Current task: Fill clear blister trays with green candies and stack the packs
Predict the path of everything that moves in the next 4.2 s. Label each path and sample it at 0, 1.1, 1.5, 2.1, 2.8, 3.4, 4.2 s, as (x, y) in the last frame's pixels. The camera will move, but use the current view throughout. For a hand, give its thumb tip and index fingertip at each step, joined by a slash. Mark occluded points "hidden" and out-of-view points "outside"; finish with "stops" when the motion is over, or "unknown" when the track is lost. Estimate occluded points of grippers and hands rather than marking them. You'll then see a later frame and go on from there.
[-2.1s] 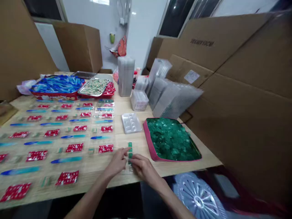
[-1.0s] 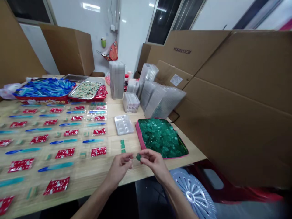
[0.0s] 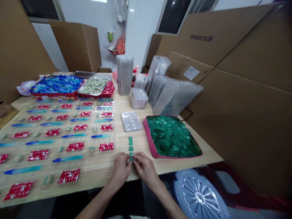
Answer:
clear blister tray: (131, 151) (128, 144) (107, 117) (105, 111) stops
left hand: (129, 161)/(131, 161) (119, 157)/(117, 159) (96, 117)/(95, 121) (95, 112)/(97, 110) (103, 113)/(106, 110) (118, 129)/(118, 126) (125, 139)/(127, 128)
right hand: (135, 160)/(129, 160) (136, 149)/(136, 141) (118, 119)/(119, 120) (116, 110)/(115, 110) (122, 107)/(118, 104) (125, 121)/(126, 120) (126, 121)/(126, 121)

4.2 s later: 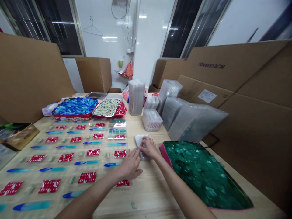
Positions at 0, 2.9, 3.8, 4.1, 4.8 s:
clear blister tray: (143, 147) (151, 199) (155, 210) (156, 214) (157, 213)
green square candy: hidden hidden (179, 174) (163, 186) (153, 187)
left hand: (141, 172)/(142, 157) (144, 196)/(145, 194) outside/(159, 207) outside/(160, 216) outside/(161, 217)
right hand: (140, 147)/(141, 147) (186, 131)/(181, 131) (178, 174)/(176, 169) (165, 187)/(158, 185) (155, 186)/(154, 191)

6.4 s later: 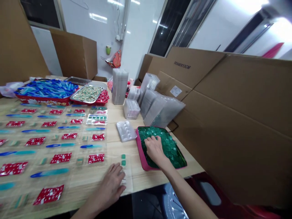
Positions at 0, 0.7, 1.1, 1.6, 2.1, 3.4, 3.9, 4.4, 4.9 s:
clear blister tray: (124, 173) (123, 173) (123, 173) (123, 173) (123, 173) (123, 165) stops
left hand: (122, 186)/(127, 179) (126, 166)/(126, 159) (127, 166)/(124, 165) (122, 164)/(122, 166) (121, 170)/(124, 171) (117, 175)/(121, 178) (119, 173)/(121, 177) (128, 168)/(126, 170) (125, 170)/(122, 172)
right hand: (150, 145)/(146, 146) (126, 165)/(127, 163) (124, 169)/(126, 165) (125, 164)/(124, 164) (128, 170)/(124, 171) (126, 171)/(123, 174) (150, 149)/(147, 149) (128, 172)/(126, 172) (129, 170)/(122, 171)

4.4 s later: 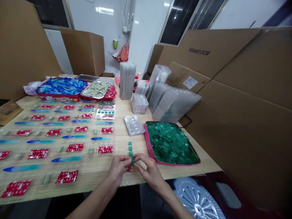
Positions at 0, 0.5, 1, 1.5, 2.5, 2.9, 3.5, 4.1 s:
clear blister tray: (130, 156) (130, 156) (130, 154) (131, 164) (107, 136) (104, 126) stops
green square candy: (130, 144) (130, 144) (130, 144) (126, 152) hidden hidden hidden hidden
green square candy: (130, 148) (130, 148) (130, 148) (131, 156) hidden hidden hidden hidden
green square candy: (130, 154) (130, 154) (130, 154) (130, 163) hidden hidden hidden hidden
green square candy: (133, 160) (132, 162) (133, 163) (129, 176) hidden hidden hidden hidden
left hand: (135, 159)/(134, 162) (133, 162)/(130, 163) (123, 168)/(127, 169) (125, 181)/(128, 179) (95, 138)/(93, 141) (92, 126)/(93, 127) (114, 135)/(114, 129) (113, 128)/(113, 120)
right hand: (135, 164)/(134, 163) (137, 162)/(130, 162) (134, 165)/(130, 167) (130, 177)/(128, 179) (118, 134)/(118, 132) (112, 122)/(115, 123) (129, 125)/(128, 126) (120, 123)/(119, 122)

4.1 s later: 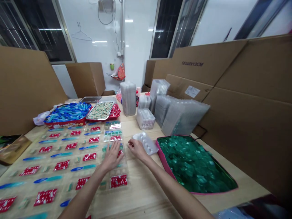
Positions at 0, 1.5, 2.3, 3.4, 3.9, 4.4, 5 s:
clear blister tray: hidden (141, 144) hidden (153, 208) stops
green square candy: hidden hidden hidden (157, 190) (157, 191) (159, 197) (155, 192)
left hand: (123, 153)/(121, 143) (145, 172)/(143, 157) (146, 176)/(149, 171) (159, 189)/(153, 181) (157, 193)/(156, 188) (161, 202)/(152, 196) (154, 199)/(148, 198)
right hand: (129, 146)/(128, 144) (140, 146)/(140, 148) (147, 194)/(144, 192) (158, 195)/(158, 192) (157, 194)/(158, 185) (161, 198)/(168, 202) (155, 195)/(157, 191)

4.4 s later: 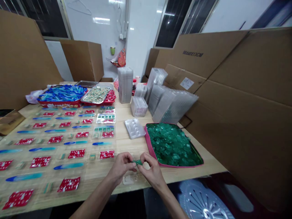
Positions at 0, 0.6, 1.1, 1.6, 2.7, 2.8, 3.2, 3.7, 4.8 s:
clear blister tray: (132, 170) (132, 170) (132, 170) (133, 168) (135, 166) (135, 166) (135, 166) (133, 167) (131, 163)
green square candy: (138, 162) (133, 159) (131, 150) stops
left hand: (139, 165)/(133, 162) (134, 164)/(129, 163) (133, 153)/(128, 152) unknown
right hand: (140, 164)/(145, 166) (135, 161)/(138, 159) (132, 150)/(133, 151) (133, 149)/(131, 151) (135, 152)/(134, 154) (135, 153)/(134, 154) (135, 154)/(133, 155) (158, 143)/(154, 144) (133, 159)/(135, 156)

